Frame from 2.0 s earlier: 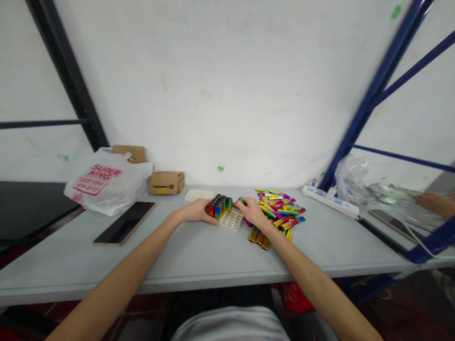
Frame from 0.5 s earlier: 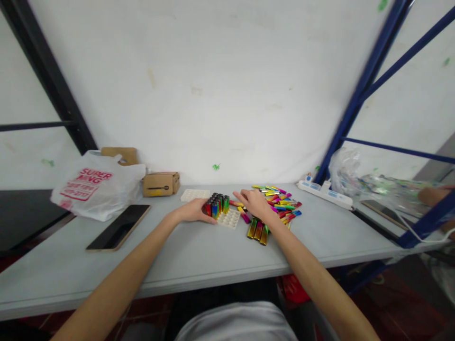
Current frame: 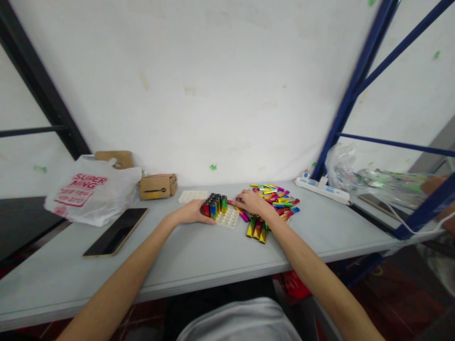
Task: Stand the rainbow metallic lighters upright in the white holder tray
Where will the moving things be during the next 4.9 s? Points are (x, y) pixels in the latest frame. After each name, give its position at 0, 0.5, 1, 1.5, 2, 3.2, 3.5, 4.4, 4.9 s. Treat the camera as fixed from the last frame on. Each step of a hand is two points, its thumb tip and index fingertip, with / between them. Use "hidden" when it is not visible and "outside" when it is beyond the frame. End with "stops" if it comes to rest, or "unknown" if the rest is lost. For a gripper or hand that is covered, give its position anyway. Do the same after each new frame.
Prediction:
gold metallic lighter: (242, 205) (245, 203) (249, 193) (250, 186) (240, 192) (221, 206) stops
right hand: (233, 202)/(236, 200) (241, 205)/(241, 200) (241, 198)/(246, 196) (245, 185)/(253, 194) (236, 192)/(242, 198) (220, 207)/(227, 205) (224, 202)/(234, 204) (238, 200)/(234, 196) (235, 197)/(232, 197)

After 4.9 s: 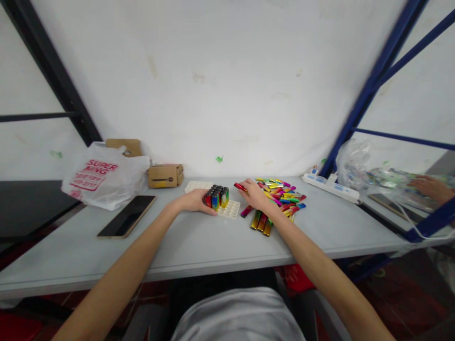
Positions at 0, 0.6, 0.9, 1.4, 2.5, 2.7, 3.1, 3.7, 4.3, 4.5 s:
red-gold metallic lighter: (241, 188) (245, 189) (245, 191) (237, 196) (227, 201) stops
green-gold metallic lighter: hidden hidden hidden hidden hidden hidden hidden (265, 193) (251, 187) (246, 191)
right hand: (240, 190)/(238, 189) (236, 186)/(245, 195) (238, 190)/(245, 197) (231, 193)/(235, 199) (235, 193)/(241, 200) (252, 182)/(254, 188) (262, 189)/(262, 190) (261, 194)/(264, 196) (243, 185)/(243, 184) (238, 190)/(245, 191)

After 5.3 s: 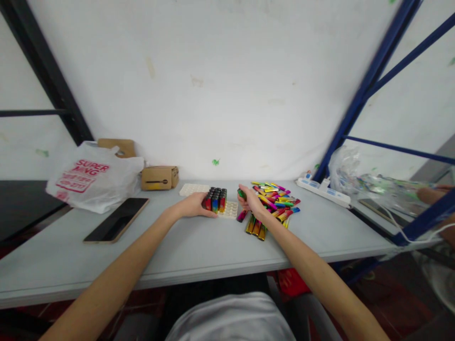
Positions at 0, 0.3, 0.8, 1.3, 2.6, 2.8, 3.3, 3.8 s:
green-gold metallic lighter: (242, 194) (243, 195) (232, 202) (226, 205) (212, 208) stops
magenta-gold metallic lighter: hidden hidden hidden hidden hidden hidden (263, 196) (254, 188)
left hand: (217, 216)/(214, 202) (218, 216)/(214, 202) (215, 218)/(215, 201) (214, 217)/(214, 203) (217, 216)/(214, 202) (216, 216)/(212, 204) (207, 218)/(205, 205) (208, 218)/(208, 202)
right hand: (239, 185)/(244, 199) (240, 188)/(244, 199) (229, 196)/(231, 196) (221, 207)/(226, 205) (258, 196)/(256, 194) (257, 195)/(259, 191) (260, 202)/(263, 201) (253, 182)/(246, 185)

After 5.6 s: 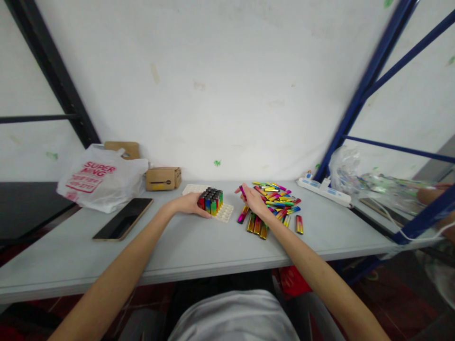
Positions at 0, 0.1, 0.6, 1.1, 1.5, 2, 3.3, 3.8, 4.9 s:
magenta-gold metallic lighter: (242, 192) (240, 192) (228, 199) stops
yellow-gold metallic lighter: (249, 194) (249, 194) (249, 194) (249, 194) (248, 191) (244, 194) (239, 196) (235, 205) (224, 204)
right hand: (242, 186)/(236, 196) (239, 188)/(235, 194) (229, 195)/(230, 192) (223, 206)/(226, 204) (243, 190)/(243, 190) (246, 196)/(242, 190) (239, 185)/(234, 199) (230, 196)/(236, 200) (220, 201)/(228, 202)

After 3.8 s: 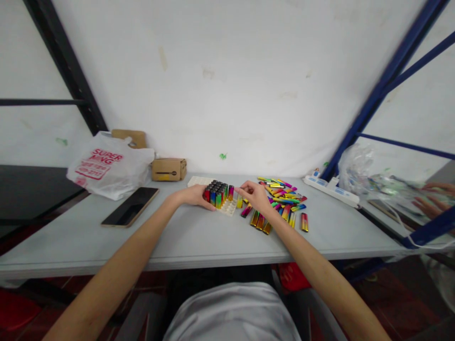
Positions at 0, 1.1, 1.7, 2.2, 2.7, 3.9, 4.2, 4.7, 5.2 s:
yellow-gold metallic lighter: (240, 199) (228, 197) stops
magenta-gold metallic lighter: hidden hidden hidden hidden (268, 177) (250, 180) (247, 183) (246, 187) (246, 188)
right hand: (235, 189)/(241, 194) (225, 194)/(233, 195) (257, 185)/(259, 178) (259, 181)/(262, 178) (268, 177)/(268, 175) (241, 181)/(245, 182) (241, 178)/(241, 186) (245, 176)/(245, 190) (244, 180)/(247, 191)

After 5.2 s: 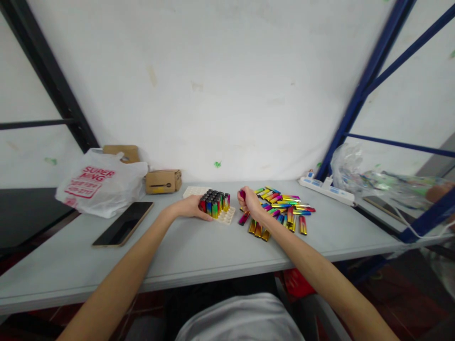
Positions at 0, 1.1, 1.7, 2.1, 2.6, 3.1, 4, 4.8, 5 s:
magenta-gold metallic lighter: (242, 195) (226, 205) (224, 206) (224, 206) (224, 206) (224, 206) (224, 206) hidden hidden
green-gold metallic lighter: hidden hidden hidden (259, 193) (253, 188) (251, 183) (245, 192) (230, 204) (227, 207)
right hand: (240, 187)/(243, 198) (223, 201)/(231, 205) (231, 193)/(238, 201) (259, 192)/(255, 190) (254, 190)/(253, 186) (249, 179)/(249, 185) (243, 184)/(244, 196) (226, 204)/(232, 204) (223, 210)/(229, 208)

